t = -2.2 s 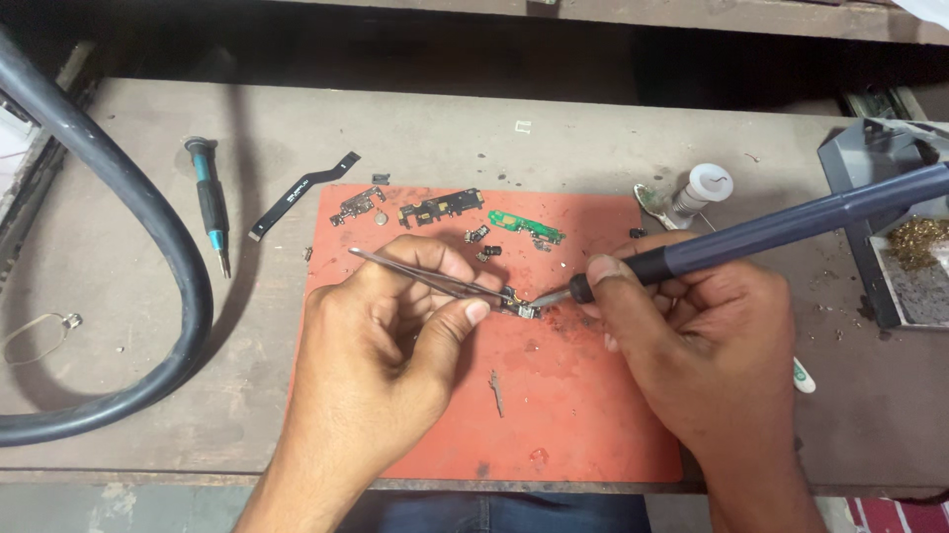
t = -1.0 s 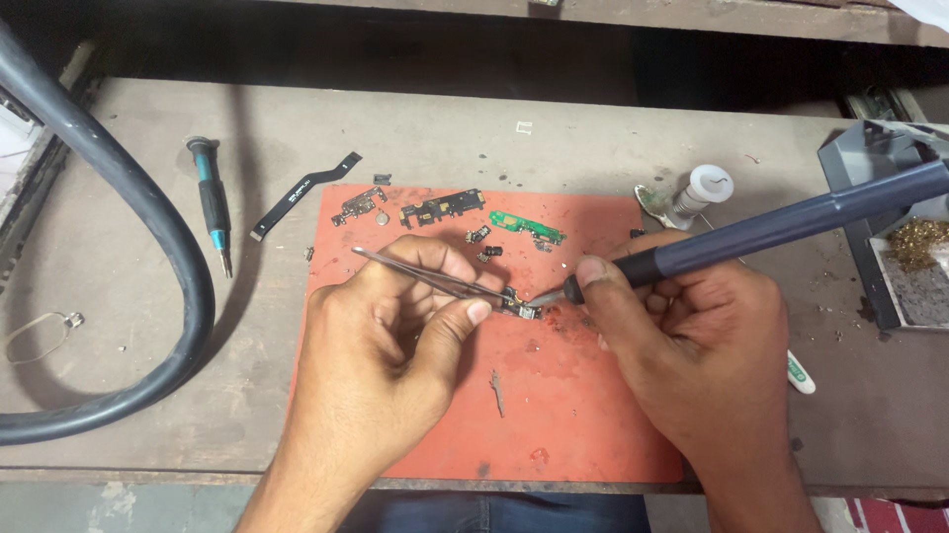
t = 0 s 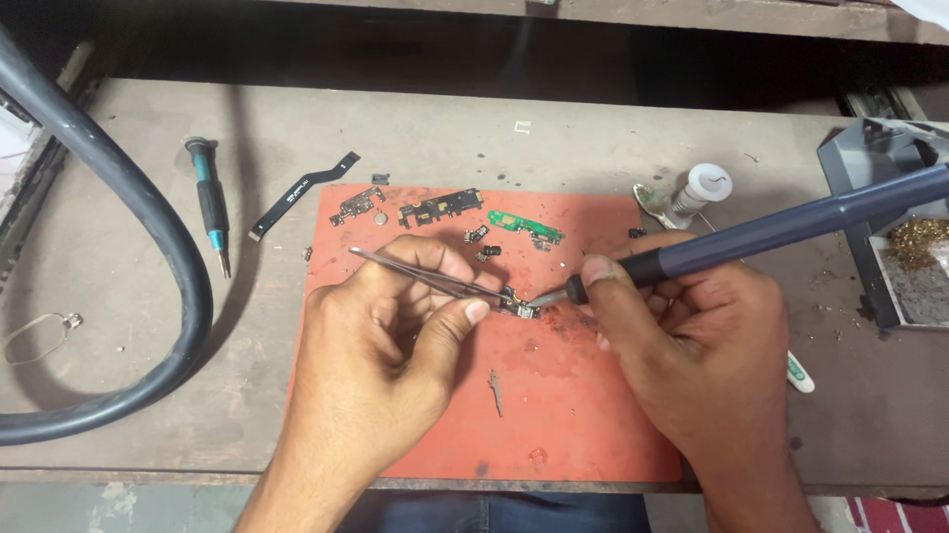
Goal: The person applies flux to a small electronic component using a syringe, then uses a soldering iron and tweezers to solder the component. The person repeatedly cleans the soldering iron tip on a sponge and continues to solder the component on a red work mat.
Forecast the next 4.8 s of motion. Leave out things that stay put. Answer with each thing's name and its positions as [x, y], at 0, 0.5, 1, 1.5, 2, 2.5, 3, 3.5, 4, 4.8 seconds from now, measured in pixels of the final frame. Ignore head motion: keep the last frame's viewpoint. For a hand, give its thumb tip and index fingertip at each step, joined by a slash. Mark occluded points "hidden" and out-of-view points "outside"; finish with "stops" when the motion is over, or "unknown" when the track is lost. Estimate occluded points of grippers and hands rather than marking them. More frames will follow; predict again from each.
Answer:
blue-gray soldering iron: [753, 237] [756, 235] [757, 234] [755, 236] [760, 246] [758, 248] [763, 261] [765, 285] stops
right hand: [597, 269]/[594, 279] [601, 268]/[598, 275] [603, 266]/[603, 273] [600, 266]/[595, 274] [606, 273]/[600, 283] [606, 278]/[597, 281] [611, 284]/[607, 288] [614, 302]/[604, 296] stops

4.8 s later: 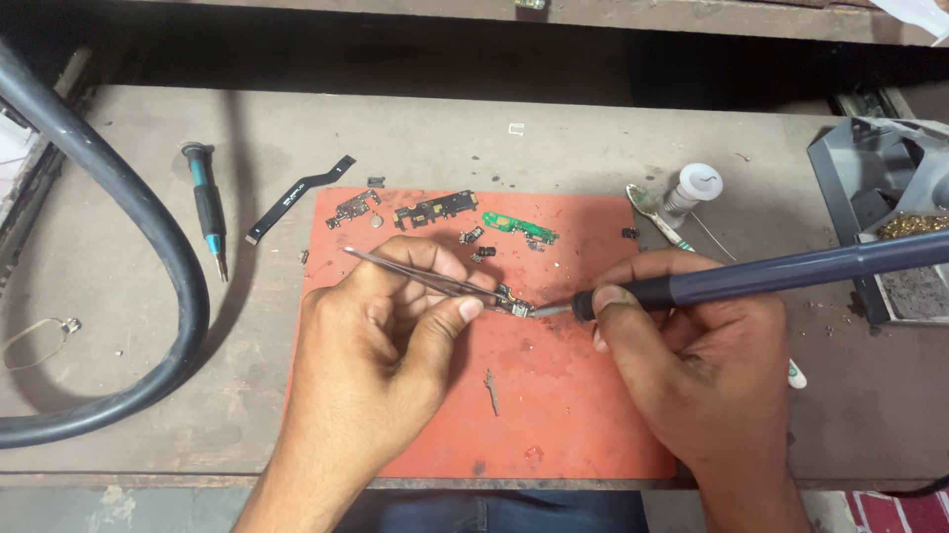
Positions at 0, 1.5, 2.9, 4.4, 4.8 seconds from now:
blue-gray soldering iron: [759, 275] [762, 275] [761, 273] [775, 322] [769, 370]
right hand: [611, 299]/[598, 296] [613, 295]/[603, 292] [611, 292]/[604, 293] [620, 309]/[617, 308] [615, 324]/[613, 330]

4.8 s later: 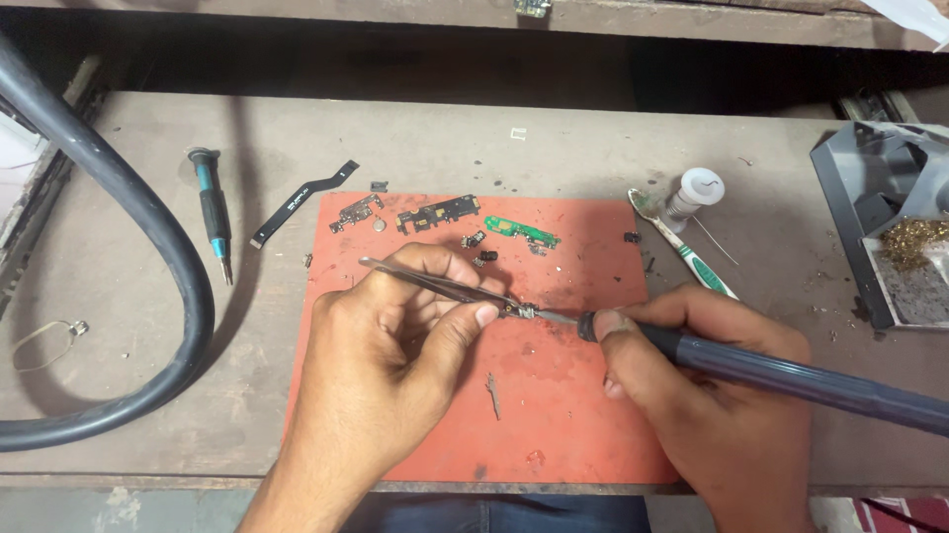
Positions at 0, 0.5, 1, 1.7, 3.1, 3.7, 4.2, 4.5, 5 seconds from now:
blue-gray soldering iron: [768, 373] [764, 388] [761, 397] [750, 432] [759, 410] [782, 402] [901, 415] outside outside
dark metal tweezers: [439, 283] [436, 282] [438, 282] [437, 283] [436, 282] [446, 287] [467, 270] [725, 194] outside
left hand: [481, 307]/[475, 280] [481, 306]/[471, 279] [483, 302]/[474, 277] [480, 304]/[474, 275] [482, 304]/[475, 280] [484, 311]/[478, 284] [505, 301]/[499, 269] [778, 244]/[790, 198] outside
right hand: [615, 328]/[613, 334] [612, 335]/[611, 334] [608, 341]/[611, 336] [600, 356]/[608, 346] [612, 340]/[609, 343] [639, 328]/[629, 321] [745, 324]/[731, 306] outside outside

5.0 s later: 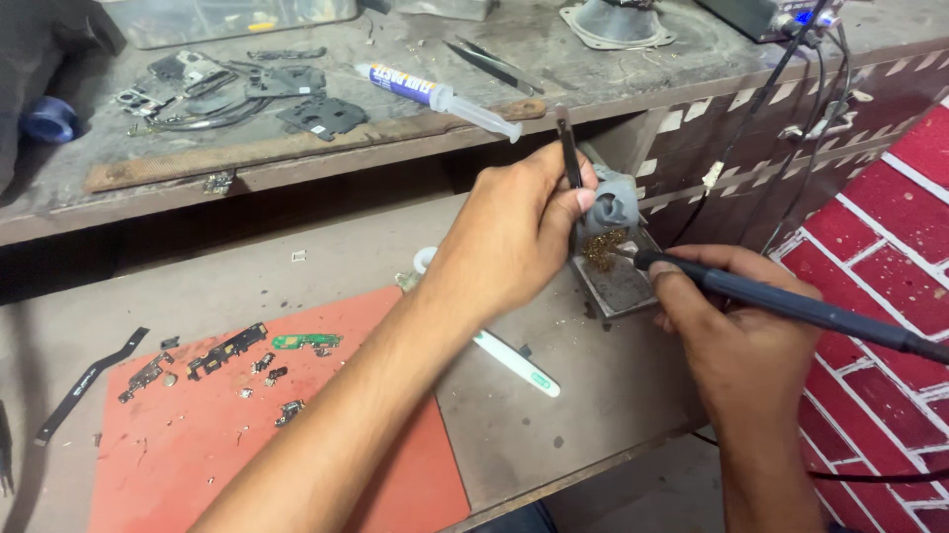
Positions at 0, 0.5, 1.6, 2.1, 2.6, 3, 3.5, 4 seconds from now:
blue-gray soldering iron: [771, 299] [723, 280] [684, 296] [708, 294] [696, 308] [672, 306] [701, 291] [707, 298]
dark metal tweezers: [571, 163] [562, 145] [569, 160] [570, 166] [572, 165] [569, 165] [566, 167] [567, 173]
left hand: [586, 188]/[583, 180] [568, 175]/[558, 174] [574, 187]/[561, 182] [573, 191]/[563, 182] [573, 192]/[561, 184] stops
right hand: [664, 266]/[671, 250] [634, 258]/[641, 244] [612, 269]/[619, 246] [628, 262]/[634, 243] [620, 268]/[631, 245] [603, 270]/[615, 244] [620, 262]/[624, 240] [617, 264]/[625, 240]

